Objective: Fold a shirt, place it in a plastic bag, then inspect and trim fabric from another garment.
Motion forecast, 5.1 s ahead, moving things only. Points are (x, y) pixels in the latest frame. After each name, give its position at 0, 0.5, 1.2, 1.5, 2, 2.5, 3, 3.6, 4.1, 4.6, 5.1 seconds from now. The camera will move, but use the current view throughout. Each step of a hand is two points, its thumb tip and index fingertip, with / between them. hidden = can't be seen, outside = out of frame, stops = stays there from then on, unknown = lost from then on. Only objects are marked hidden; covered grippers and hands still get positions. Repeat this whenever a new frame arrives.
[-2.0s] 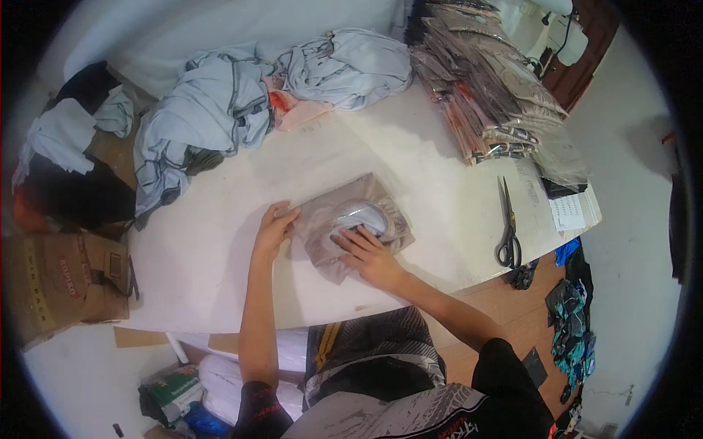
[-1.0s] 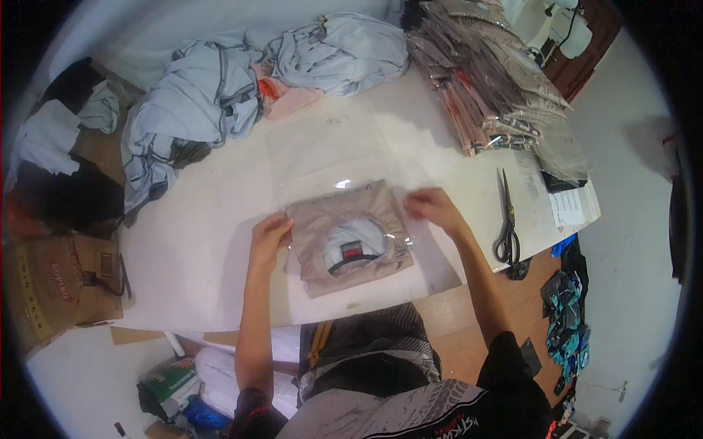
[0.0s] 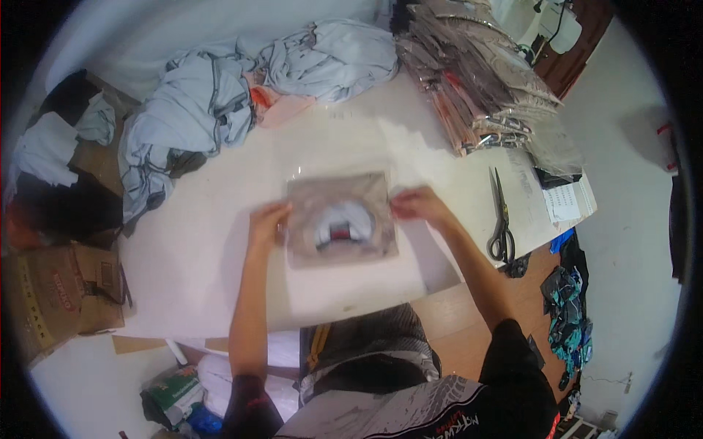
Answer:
folded tan printed shirt: (342, 219) (346, 230) (343, 176) (352, 163) (352, 163) (351, 169) (373, 217) (366, 250) stops
clear plastic bag: (336, 184) (340, 197) (344, 186) (355, 204) (352, 204) (355, 211) (358, 178) (352, 217) (352, 221) (350, 221) (354, 226)
left hand: (289, 213)/(286, 214) (296, 231)/(294, 230) (296, 206)/(298, 206) (301, 243)/(304, 242) (275, 213)/(275, 193) (303, 223)/(315, 209) (275, 169)/(284, 177) (301, 213)/(301, 209) (305, 217)/(306, 217) (300, 217)/(302, 215) (282, 222)/(292, 218)
right hand: (396, 205)/(394, 207) (407, 235)/(404, 236) (397, 212)/(394, 214) (414, 242)/(411, 246) (411, 196)/(404, 175) (405, 204)/(394, 194) (429, 144)/(420, 151) (395, 193)/(392, 193) (397, 199)/(394, 196) (399, 202)/(394, 197) (409, 207)/(400, 201)

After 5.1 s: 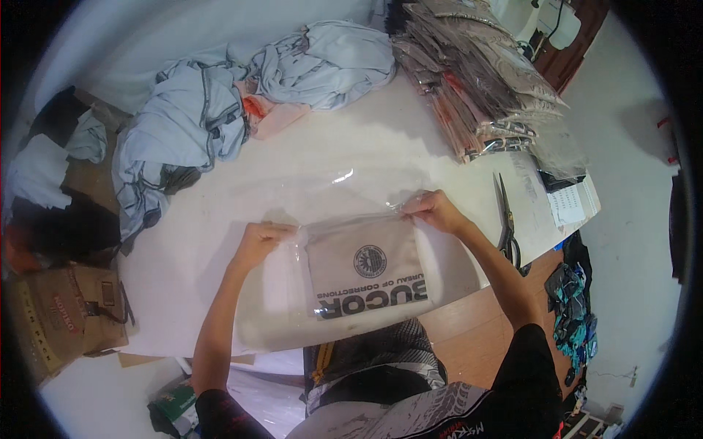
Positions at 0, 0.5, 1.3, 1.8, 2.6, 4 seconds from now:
clear plastic bag: (356, 239) (356, 263) (358, 269) stops
left hand: (281, 237)/(291, 233) (291, 271)/(299, 257) (296, 299)/(300, 293) (310, 312)/(305, 299) (351, 266)/(340, 239) (315, 267)/(298, 245)
right hand: (413, 216)/(403, 211) (421, 248)/(412, 241) (426, 285)/(423, 274) (424, 292)/(423, 282) (361, 259)/(367, 228) (390, 236)/(401, 209)

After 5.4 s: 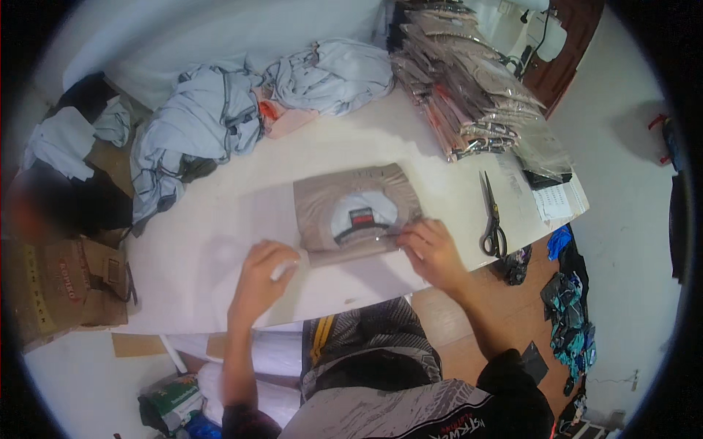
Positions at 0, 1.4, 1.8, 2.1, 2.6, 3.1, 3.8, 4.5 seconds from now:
folded tan printed shirt: (358, 215) (341, 258) (360, 252) (386, 222) (505, 51) (485, 72) stops
clear plastic bag: (351, 216) (341, 253) (360, 248) (387, 216) (507, 52) (487, 74) stops
left hand: (292, 270)/(289, 256) (320, 263)/(311, 253) (335, 243)/(334, 231) (308, 229)/(317, 222) (283, 238)/(294, 228) (285, 236)/(295, 226) (286, 237)/(296, 228) (291, 152)/(277, 137)
right hand: (409, 249)/(405, 244) (370, 251)/(368, 247) (380, 250)/(375, 245) (417, 217)/(409, 210) (528, 53)/(530, 58) (509, 79)/(540, 100) (521, 93)/(547, 105) (321, 189)/(330, 169)

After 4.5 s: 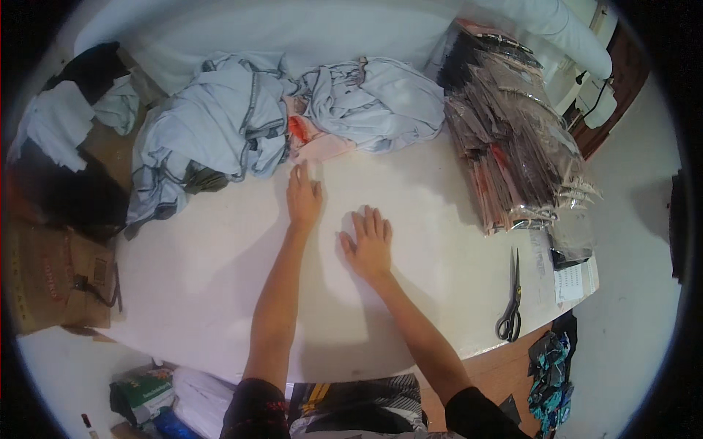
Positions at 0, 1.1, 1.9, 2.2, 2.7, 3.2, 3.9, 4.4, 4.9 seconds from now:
pink and white shirt with orange collar: (313, 140) (351, 219) (344, 274) (329, 281) (327, 287) (337, 302) (335, 298) (339, 311) (346, 312)
left hand: (317, 183)/(305, 162) (313, 305)/(314, 300) (265, 302)/(251, 287) (324, 309)/(318, 299) (273, 303)/(273, 297) (244, 300)/(250, 293) (259, 299)/(264, 294) (288, 331)/(275, 318) (330, 359)/(327, 355)
right hand: (345, 236)/(359, 214) (373, 234)/(372, 212) (372, 289)/(377, 273) (348, 339)/(342, 326) (391, 271)/(390, 266) (427, 312)/(421, 315) (341, 311)/(331, 304) (382, 343)/(379, 342) (388, 344)/(383, 337)

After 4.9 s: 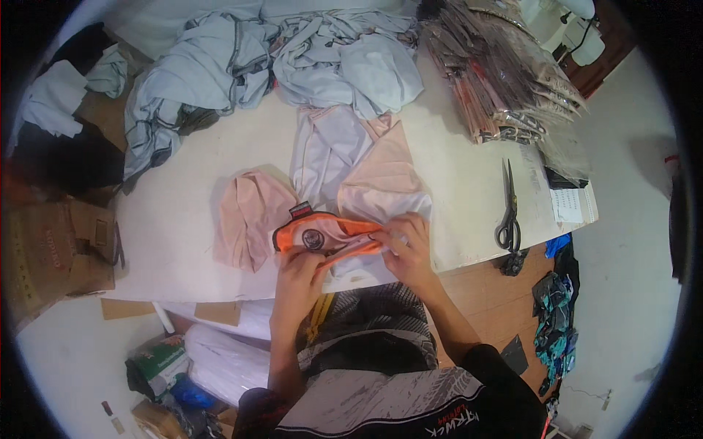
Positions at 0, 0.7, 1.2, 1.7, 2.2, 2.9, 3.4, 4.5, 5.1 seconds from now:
pink and white shirt with orange collar: (335, 203) (334, 195) (310, 201) (302, 202) (296, 201) (292, 196) (284, 210) (304, 205) (297, 193)
crumpled pale blue-grey garment: (349, 63) (349, 63) (349, 63) (349, 63) (349, 63) (339, 42) (344, 51) stops
left hand: (326, 269)/(322, 263) (289, 244)/(286, 243) (303, 260)/(296, 236) (284, 248)/(268, 228) (314, 223)/(304, 197) (351, 182)/(338, 161) (361, 195)/(349, 171) (268, 193)/(259, 187) (223, 182)/(206, 168)
right hand: (384, 248)/(377, 237) (417, 189)/(414, 191) (337, 271)/(332, 258) (361, 223)/(359, 211) (358, 192)/(364, 174) (359, 18)/(364, 14) (341, 137)/(344, 136) (378, 149)/(383, 156) (459, 149)/(456, 149)

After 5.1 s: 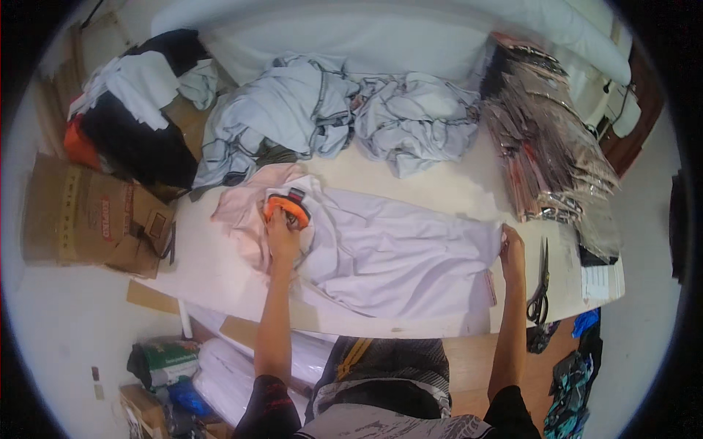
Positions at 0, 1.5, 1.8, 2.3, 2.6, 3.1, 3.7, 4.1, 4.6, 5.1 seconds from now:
pink and white shirt with orange collar: (357, 247) (339, 255) (343, 254) (348, 252) (347, 253) (339, 254) (340, 252) (341, 253) (340, 251) (360, 250)
left hand: (290, 220)/(276, 204) (294, 285)/(294, 288) (289, 286)/(291, 292) (301, 293)/(295, 292) (288, 292)/(285, 290) (289, 302)/(284, 302) (294, 296)/(286, 301) (267, 289)/(272, 296) (267, 286)/(272, 292) (270, 274)/(273, 279)
right hand: (504, 227)/(501, 227) (312, 282)/(311, 276) (324, 278)/(324, 272) (313, 293)/(311, 284) (312, 274)/(316, 267) (339, 267)/(339, 268) (341, 262)/(343, 272) (357, 257)/(359, 268) (367, 251)/(366, 260) (384, 241)/(380, 250)

